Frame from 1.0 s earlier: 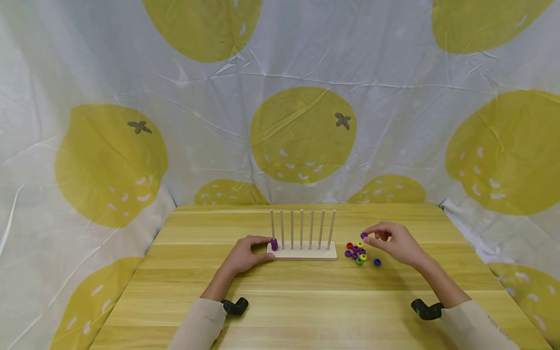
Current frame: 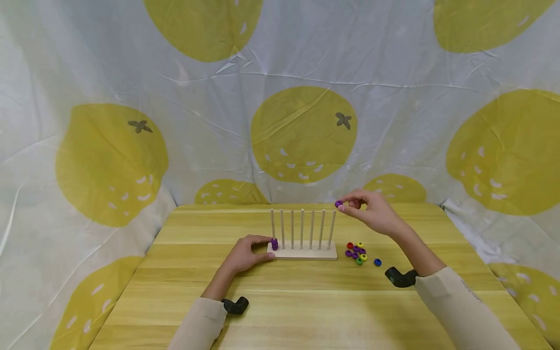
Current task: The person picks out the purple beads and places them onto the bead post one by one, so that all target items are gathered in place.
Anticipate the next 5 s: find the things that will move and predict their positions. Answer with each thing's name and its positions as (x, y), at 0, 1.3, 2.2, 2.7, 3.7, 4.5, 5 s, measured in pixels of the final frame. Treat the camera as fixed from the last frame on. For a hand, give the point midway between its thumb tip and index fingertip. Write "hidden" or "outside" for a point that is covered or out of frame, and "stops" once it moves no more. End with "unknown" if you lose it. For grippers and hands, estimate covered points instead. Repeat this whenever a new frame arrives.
purple bead: (339, 203) (290, 202) (273, 205) (271, 209) (274, 238) stops
right hand: (334, 208) (284, 205) (267, 208) (264, 212) (270, 209) (303, 206) (326, 210)

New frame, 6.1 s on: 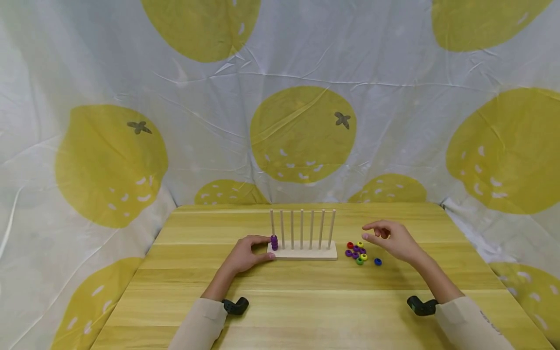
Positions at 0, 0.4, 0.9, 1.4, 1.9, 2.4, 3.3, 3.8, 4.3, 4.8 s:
purple bead: (362, 251) (362, 251) (362, 251) (362, 251) (362, 251) (363, 250) (364, 234) (358, 218) (341, 205) (322, 202)
right hand: (358, 234) (361, 242) (361, 249) (359, 251) (358, 252) (359, 252) (360, 239) (355, 222) (338, 209) (317, 205)

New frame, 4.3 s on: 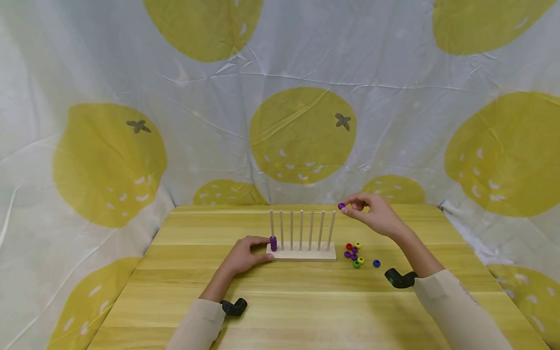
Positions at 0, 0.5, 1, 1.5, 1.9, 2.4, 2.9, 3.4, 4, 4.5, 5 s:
purple bead: (341, 206) (322, 203) (305, 203) (293, 203) (280, 205) (273, 208) (272, 209) (273, 236) stops
right hand: (338, 210) (317, 206) (300, 206) (287, 206) (274, 208) (267, 212) (265, 213) (267, 213) (275, 210) (305, 209) (332, 216)

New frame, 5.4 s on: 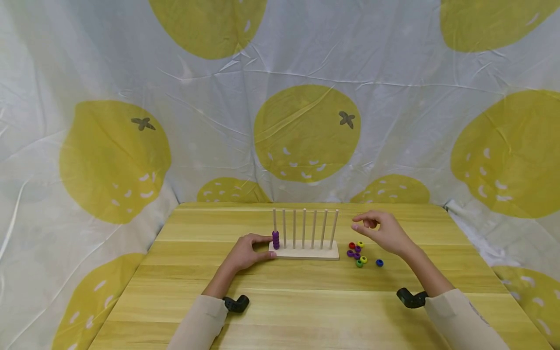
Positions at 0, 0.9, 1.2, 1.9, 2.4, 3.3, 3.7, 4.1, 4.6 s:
purple bead: (357, 249) (357, 249) (357, 249) (358, 250) (358, 250) (360, 245) (360, 234) (357, 221) (349, 206)
right hand: (348, 226) (354, 249) (353, 250) (353, 250) (354, 251) (355, 247) (354, 238) (352, 224) (343, 210)

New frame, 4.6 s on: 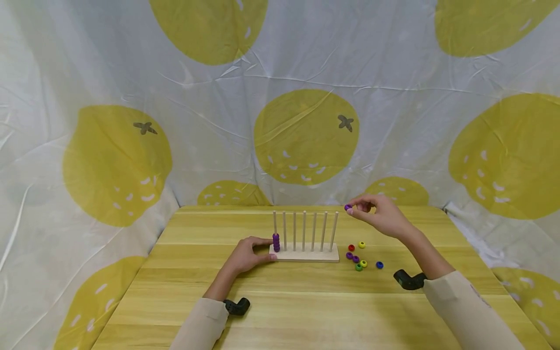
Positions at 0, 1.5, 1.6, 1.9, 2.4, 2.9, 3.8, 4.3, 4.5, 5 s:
purple bead: (348, 207) (300, 200) (297, 201) (288, 202) (276, 205) (275, 209) (276, 232) stops
right hand: (343, 212) (294, 203) (291, 204) (281, 205) (269, 208) (267, 213) (268, 213) (275, 210) (283, 209) (307, 210)

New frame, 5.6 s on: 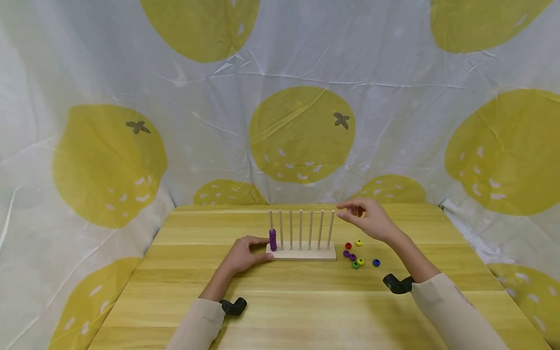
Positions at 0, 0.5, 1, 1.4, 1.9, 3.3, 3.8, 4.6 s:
purple bead: (352, 258) (352, 258) (352, 258) (352, 258) (352, 257) (353, 252) (354, 239) (341, 207)
right hand: (333, 213) (343, 230) (348, 244) (350, 253) (348, 258) (348, 254) (348, 242) (339, 210)

